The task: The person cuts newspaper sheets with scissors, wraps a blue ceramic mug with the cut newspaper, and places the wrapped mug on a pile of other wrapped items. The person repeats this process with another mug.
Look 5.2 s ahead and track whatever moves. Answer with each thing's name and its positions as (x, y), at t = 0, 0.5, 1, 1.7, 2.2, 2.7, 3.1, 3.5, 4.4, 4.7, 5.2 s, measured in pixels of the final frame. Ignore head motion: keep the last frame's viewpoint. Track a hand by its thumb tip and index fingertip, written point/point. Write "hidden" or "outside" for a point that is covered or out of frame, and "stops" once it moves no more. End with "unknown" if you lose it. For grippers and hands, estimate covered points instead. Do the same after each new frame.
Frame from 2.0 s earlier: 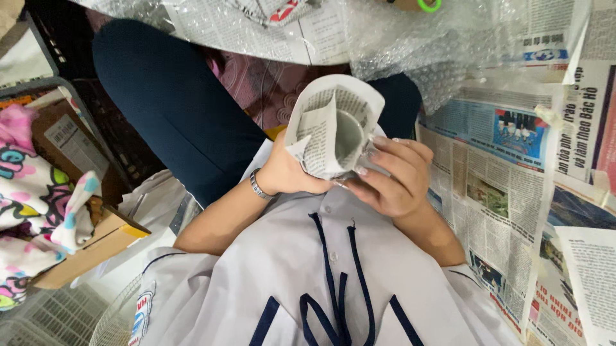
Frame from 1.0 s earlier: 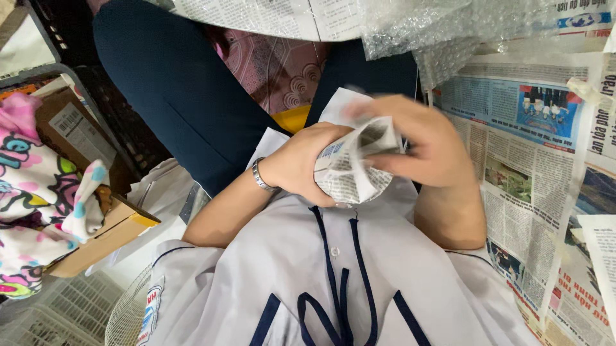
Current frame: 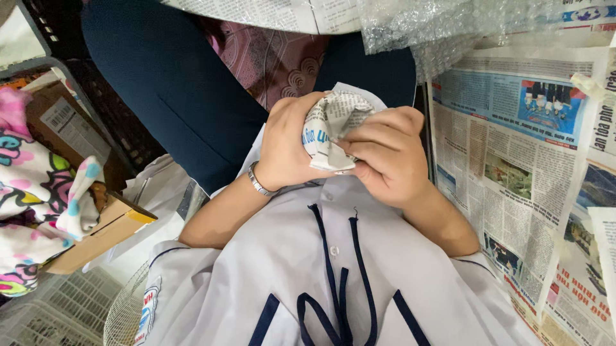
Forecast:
newspaper-wrapped mug: (335, 133) (324, 104) (333, 105) (329, 126) (333, 114) (331, 110) (329, 109) (331, 117) (318, 121) (305, 115) (343, 72)
left hand: (348, 164)/(323, 95) (340, 136)/(301, 77) (342, 129)/(311, 78) (342, 140)/(338, 97) (343, 136)/(323, 85) (344, 132)/(316, 83) (342, 130)/(316, 86) (343, 145)/(333, 94) (347, 138)/(336, 90) (337, 129)/(343, 95) (357, 111)/(387, 113)
right hand: (342, 170)/(344, 146) (328, 193)/(330, 189) (331, 127)/(348, 106) (322, 170)/(326, 138) (331, 137)/(349, 105) (342, 116)/(345, 109) (324, 124)/(335, 114) (319, 145)/(323, 133) (318, 144)/(346, 80) (322, 149)/(352, 71) (345, 132)/(389, 56)

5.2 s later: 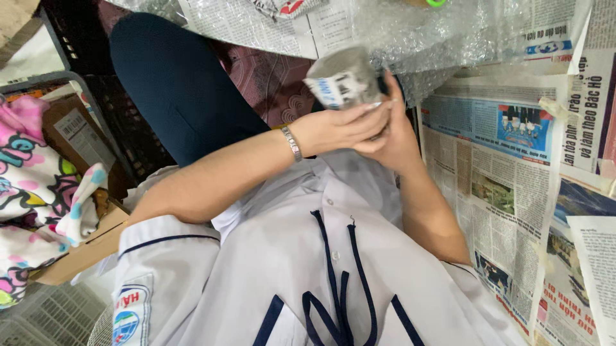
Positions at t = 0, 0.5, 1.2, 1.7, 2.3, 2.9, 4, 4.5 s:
newspaper-wrapped mug: (348, 88) (388, 88) (402, 98) (430, 97) (373, 116) (373, 116) (364, 116) (363, 112)
left hand: (360, 124)/(388, 125) (358, 141)/(375, 108) (373, 112)/(369, 63) (384, 152)/(382, 87) (368, 146)/(367, 91) (369, 146)/(372, 94) (367, 143)/(368, 90) (369, 137)/(370, 89)
right hand: (348, 143)/(390, 75) (354, 123)/(397, 90) (359, 124)/(398, 92) (372, 122)/(409, 101) (374, 151)/(391, 108) (378, 116)/(387, 85) (352, 153)/(374, 100) (369, 114)/(378, 96)

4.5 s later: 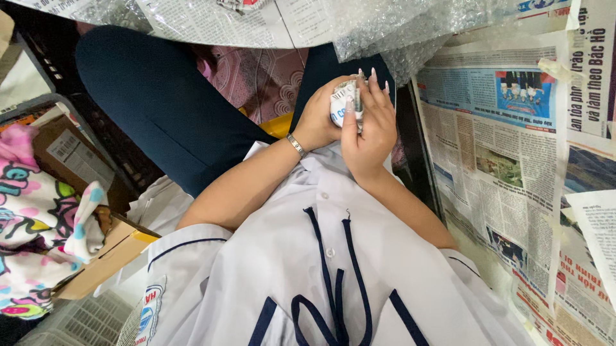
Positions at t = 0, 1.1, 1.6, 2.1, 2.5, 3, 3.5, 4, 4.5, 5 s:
newspaper-wrapped mug: (346, 104) (350, 101) (353, 101) (356, 103) (359, 103) (354, 106) (354, 106) (344, 98) (313, 132) (309, 131)
left hand: (357, 127)/(351, 78) (358, 125)/(350, 74) (359, 127)/(347, 71) (360, 131)/(355, 77) (361, 133)/(355, 77) (360, 122)/(359, 85) (358, 131)/(350, 78) (343, 162)/(290, 81) (336, 172)/(283, 116) (331, 180)/(267, 107)
right hand: (350, 106)/(356, 86) (337, 121)/(357, 73) (363, 107)/(365, 76) (372, 106)/(372, 77) (385, 98)/(391, 64) (329, 109)/(337, 74) (340, 111)/(346, 86) (386, 76)/(364, 51) (354, 75)/(313, 61) (347, 74)/(314, 61)

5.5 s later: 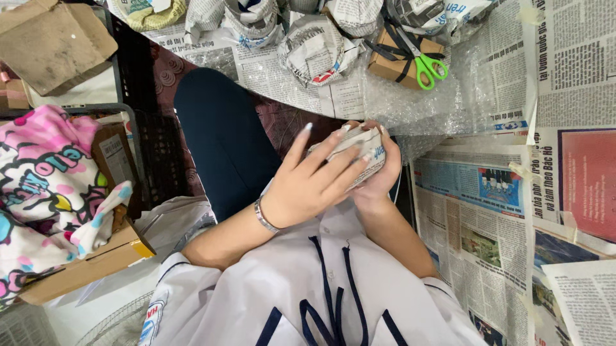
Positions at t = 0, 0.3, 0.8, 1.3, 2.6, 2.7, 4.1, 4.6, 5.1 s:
newspaper-wrapped mug: (352, 156) (354, 164) (317, 145) outside hidden hidden outside stops
left hand: (351, 190)/(365, 165) (358, 193)/(344, 153) (327, 164)/(300, 135) outside outside outside (181, 9)/(200, 15) (185, 8)/(203, 13) (185, 4)/(203, 9)
right hand: (387, 134)/(367, 126) (396, 144)/(376, 135) (352, 122)/(321, 115) (386, 128)/(400, 107) (385, 132)/(397, 115) (384, 132)/(394, 116) outside outside unknown

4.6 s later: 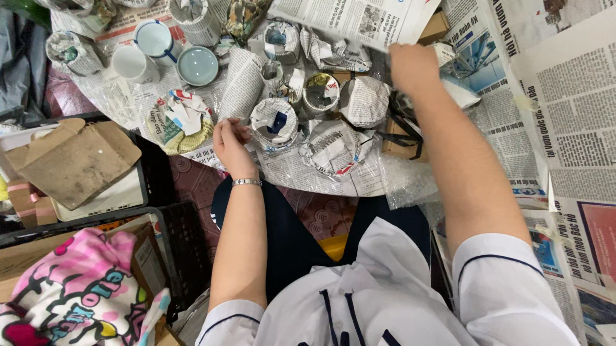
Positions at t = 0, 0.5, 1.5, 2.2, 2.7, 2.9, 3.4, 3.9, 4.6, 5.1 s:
green-handled scissors: (433, 135) (433, 135) hidden (431, 132) (428, 129) (427, 133) (436, 186) (372, 257) (370, 258) (366, 255)
newspaper sheet with blue headline: (361, 16) (357, 55) (347, 152) (321, 177) (321, 178) (317, 178) (312, 178) (320, 181) (316, 167) (311, 162)
left hand: (223, 121)/(237, 121) (223, 119)/(238, 119) (310, 230)/(286, 205) (260, 223)/(259, 208) (258, 213)/(259, 204) (258, 214)/(260, 205) (255, 215)/(257, 205) (308, 267)/(301, 260) (317, 231)/(320, 226) (319, 215)/(324, 214)

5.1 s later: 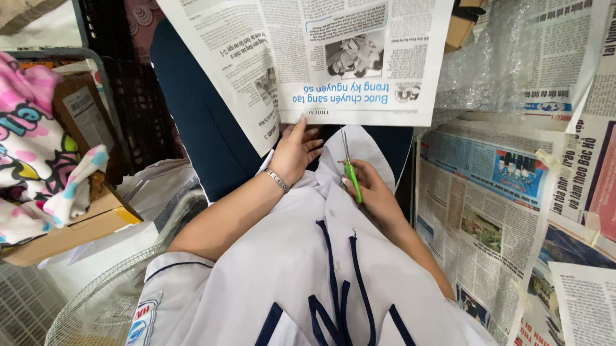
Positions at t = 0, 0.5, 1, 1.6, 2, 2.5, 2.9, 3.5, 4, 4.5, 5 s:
green-handled scissors: (349, 169) (347, 170) (383, 141) (398, 132) (342, 172) (328, 156) (327, 155) (325, 149) (326, 141) (328, 138) (332, 134)
newspaper sheet with blue headline: (308, 50) (312, 47) (354, 47) (346, 52) (335, 55) (343, 63) (339, 67) (338, 69) (338, 69) (343, 70) (347, 72)
left hand: (306, 117)/(310, 120) (296, 108)/(305, 112) (329, 136)/(331, 145) (313, 124)/(325, 132) (312, 115)/(315, 136) (316, 120)/(318, 139) (314, 121)/(317, 140) (311, 125)/(320, 124) (310, 129)/(322, 140) (287, 123)/(291, 120) (295, 124)/(298, 119)
right hand: (344, 182)/(343, 164) (341, 180)/(343, 161) (377, 133)/(397, 117) (381, 131)/(400, 117) (336, 186)/(334, 167) (325, 171)/(322, 157) (325, 165)/(321, 159) (326, 156)/(321, 156) (326, 146)/(322, 151) (325, 144)/(323, 147) (333, 136)/(335, 143)

